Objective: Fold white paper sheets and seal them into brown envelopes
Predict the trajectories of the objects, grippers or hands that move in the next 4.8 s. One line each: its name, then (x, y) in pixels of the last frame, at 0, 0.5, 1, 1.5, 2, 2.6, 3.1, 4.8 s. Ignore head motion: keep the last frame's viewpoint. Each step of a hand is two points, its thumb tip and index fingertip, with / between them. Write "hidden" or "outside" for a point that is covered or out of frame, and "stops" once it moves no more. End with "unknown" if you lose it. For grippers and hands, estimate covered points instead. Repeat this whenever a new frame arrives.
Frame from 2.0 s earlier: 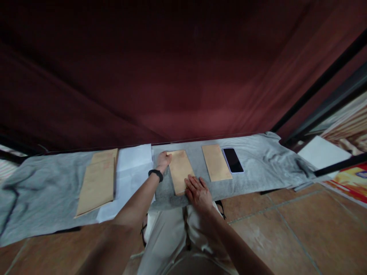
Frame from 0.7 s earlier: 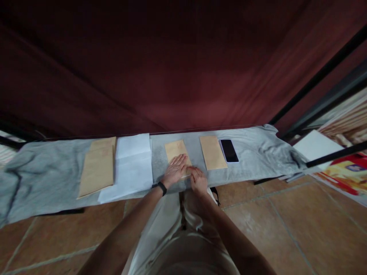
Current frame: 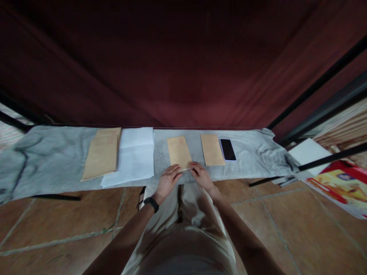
left hand: (180, 174)/(182, 169) (178, 172)/(180, 165) (178, 171)/(180, 166) (178, 171)/(181, 169) (181, 179)/(186, 170) (184, 180)/(183, 170) (183, 180)/(185, 169) (180, 165)/(178, 164)
right hand: (192, 170)/(187, 166) (190, 169)/(186, 165) (190, 169)/(186, 166) (192, 168)/(188, 167) (190, 168)/(186, 165) (187, 177)/(186, 167) (186, 176)/(185, 168) (183, 165)/(177, 168)

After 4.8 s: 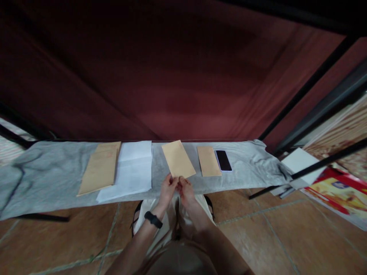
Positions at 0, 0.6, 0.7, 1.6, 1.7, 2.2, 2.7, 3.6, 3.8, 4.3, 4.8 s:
brown envelope: (178, 160) (177, 165) (177, 165) (178, 167) (178, 168) (177, 167) (176, 161) (174, 164) stops
right hand: (181, 176)/(175, 179) (184, 182)/(181, 176) (182, 185)/(180, 177) (181, 186)/(180, 175) (181, 186)/(180, 175) (181, 186)/(180, 176) (183, 184)/(180, 178) (174, 168)/(173, 161) (176, 162)/(178, 154) (173, 164)/(173, 157) (169, 161)/(168, 155)

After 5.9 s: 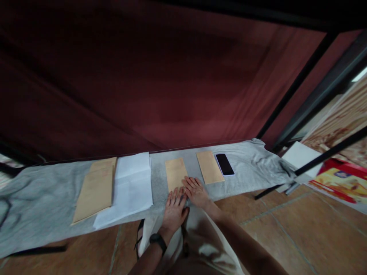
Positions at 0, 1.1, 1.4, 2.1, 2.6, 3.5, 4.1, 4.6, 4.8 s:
brown envelope: (177, 175) (178, 177) (179, 177) (177, 172) (178, 174) (177, 175) (170, 169) (177, 177) (176, 178)
left hand: (185, 207)/(186, 194) (186, 171)/(184, 163) (183, 166)/(182, 159) (185, 180)/(187, 172) (185, 199)/(185, 186) (182, 202)/(181, 195) (171, 181)/(172, 180) (179, 193)/(179, 198) (177, 199)/(180, 204)
right hand: (185, 191)/(182, 182) (187, 201)/(183, 192) (186, 201)/(183, 192) (187, 200)/(183, 192) (189, 204)/(185, 194) (189, 189)/(187, 186) (192, 182)/(187, 180) (184, 206)/(180, 195) (185, 206)/(181, 195)

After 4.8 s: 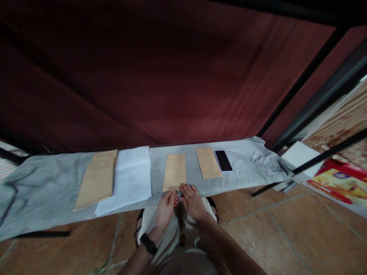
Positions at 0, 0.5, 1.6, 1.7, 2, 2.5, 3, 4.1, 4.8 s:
brown envelope: (175, 172) (175, 170) (181, 163) (185, 162) (186, 169) (178, 170) stops
left hand: (175, 192)/(178, 196) (171, 203)/(175, 190) (189, 183)/(182, 171) (188, 182)/(181, 172) (184, 186)/(181, 185) (175, 184)/(171, 182) (176, 180)/(177, 176) (182, 174)/(182, 166) (173, 182)/(171, 177)
right hand: (183, 199)/(179, 189) (173, 201)/(171, 188) unknown

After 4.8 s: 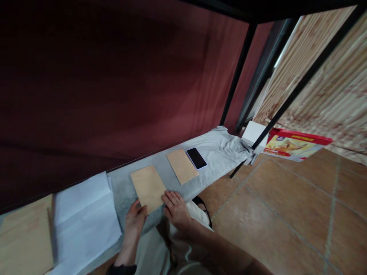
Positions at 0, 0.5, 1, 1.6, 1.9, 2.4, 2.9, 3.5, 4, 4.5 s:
brown envelope: (149, 189) (158, 175) (162, 177) (182, 165) stops
left hand: (147, 206)/(143, 200) (157, 193)/(152, 189) (162, 199)/(158, 196) (182, 181)/(179, 178) (181, 181)/(177, 177) (181, 182)/(178, 175) (182, 185)/(183, 177) (163, 204)/(161, 195) (119, 242)/(101, 239) (116, 241)/(104, 237)

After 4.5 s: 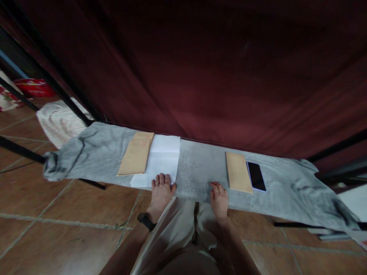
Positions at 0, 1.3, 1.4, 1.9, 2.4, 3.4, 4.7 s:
white paper sheet: (160, 161) (166, 160) (166, 161) (201, 156) (199, 169) (200, 175) (208, 192)
left hand: (173, 185)/(168, 177) (169, 151)/(172, 150) (170, 148)/(173, 148) (188, 156)/(187, 154) (189, 161)/(185, 160) (195, 169)/(193, 165) (200, 175)/(199, 172)
right hand: (214, 191)/(210, 184) (213, 191)/(209, 184) (213, 191)/(209, 184) (222, 183)/(218, 178) (226, 191)/(215, 185) (215, 195)/(209, 183) (221, 184)/(212, 187)

